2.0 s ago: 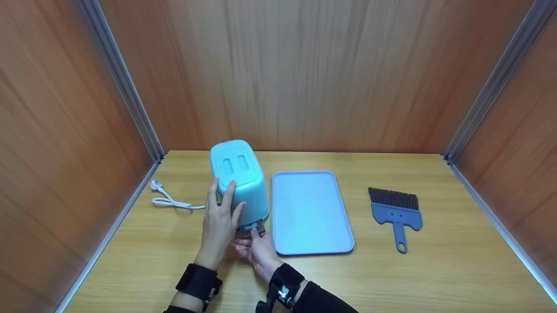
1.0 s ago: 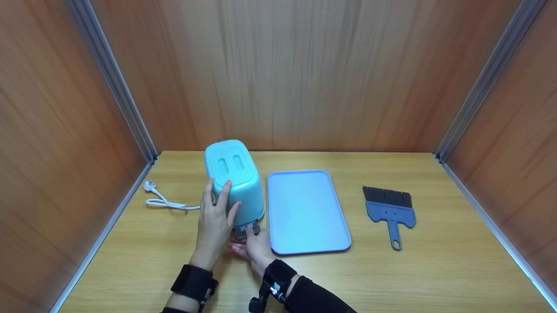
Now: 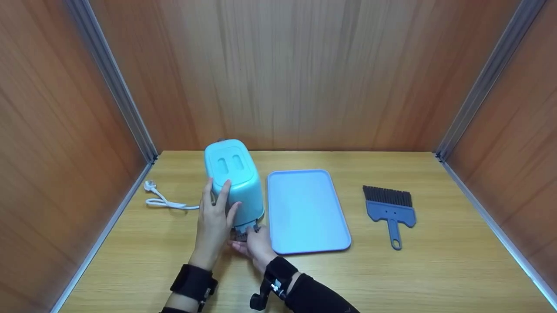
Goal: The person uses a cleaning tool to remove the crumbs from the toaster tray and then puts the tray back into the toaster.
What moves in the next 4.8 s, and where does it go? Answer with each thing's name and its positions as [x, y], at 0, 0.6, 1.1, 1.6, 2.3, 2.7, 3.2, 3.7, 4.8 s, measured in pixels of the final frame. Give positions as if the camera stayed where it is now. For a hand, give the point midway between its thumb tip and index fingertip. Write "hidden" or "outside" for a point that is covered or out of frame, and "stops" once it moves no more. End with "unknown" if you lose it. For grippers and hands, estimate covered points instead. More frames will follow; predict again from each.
metal toaster crumb tray with dark handle: [245, 230] [246, 231] [248, 233] [247, 235] [249, 238] [250, 241] [252, 244] [254, 249] [274, 235]
right hand: [246, 227] [247, 232] [247, 237] [248, 239] [250, 244] [252, 249] [255, 255] [260, 263] [281, 252]

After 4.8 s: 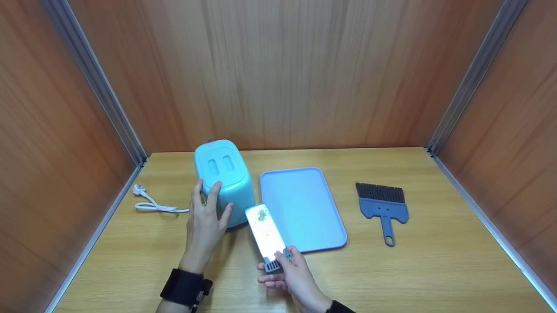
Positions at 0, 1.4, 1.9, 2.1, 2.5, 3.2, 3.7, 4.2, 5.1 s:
metal toaster crumb tray with dark handle: [267, 237] [288, 200] [286, 197] [286, 195] [285, 198] [281, 199] [279, 202] [277, 202] [275, 204]
left hand: [223, 194] [275, 214] [282, 210] [282, 211] [281, 213] [274, 214] [270, 212] stops
right hand: [274, 253] [289, 218] [286, 214] [284, 214] [283, 214] [289, 221] [330, 211] [376, 228] [394, 222]

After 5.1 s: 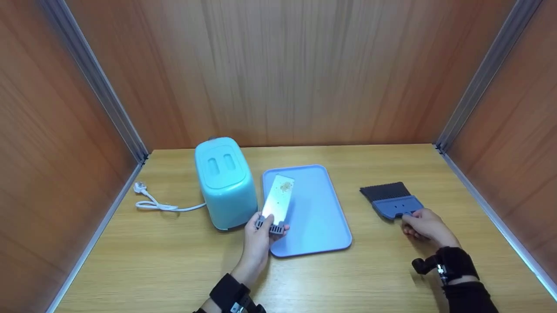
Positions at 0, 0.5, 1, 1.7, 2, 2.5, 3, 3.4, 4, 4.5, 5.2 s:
metal toaster crumb tray with dark handle: [278, 203] [279, 204] [285, 205] [287, 215] [286, 218] [291, 211] [288, 208] [286, 214] [287, 208] stops
blue hand brush with dark bristles: [394, 203] [398, 189] [365, 181] [315, 196] [310, 198] [325, 190] [332, 180] [313, 195] [327, 193] [337, 186] [332, 177]
left hand: [268, 214] [270, 214] [275, 214] [282, 213] [281, 213] [282, 215] [280, 213] stops
right hand: [401, 223] [404, 206] [378, 198] [329, 208] [325, 210] [337, 204] [342, 196] [328, 207] [339, 206] [347, 201] [343, 193]

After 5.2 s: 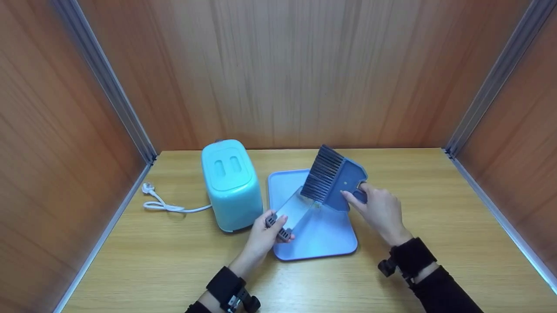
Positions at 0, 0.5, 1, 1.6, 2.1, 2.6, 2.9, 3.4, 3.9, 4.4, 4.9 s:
blue hand brush with dark bristles: [338, 181] [342, 184] [342, 176] [349, 178] [335, 184] [338, 183] [320, 198] [334, 194] [341, 180] [343, 183] [327, 189]
right hand: [349, 197] [354, 199] [352, 194] [358, 194] [347, 199] [350, 199] [335, 211] [347, 208] [353, 194] [354, 194] [339, 201]

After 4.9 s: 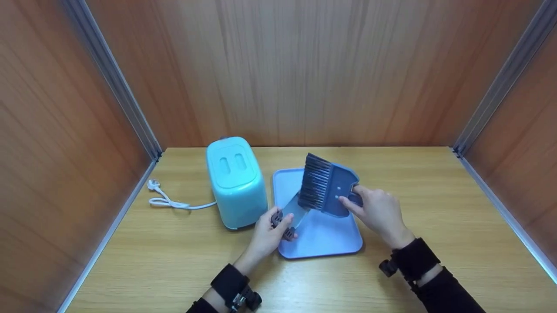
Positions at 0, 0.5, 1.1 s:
blue hand brush with dark bristles: [332, 188] [341, 180] [323, 196]

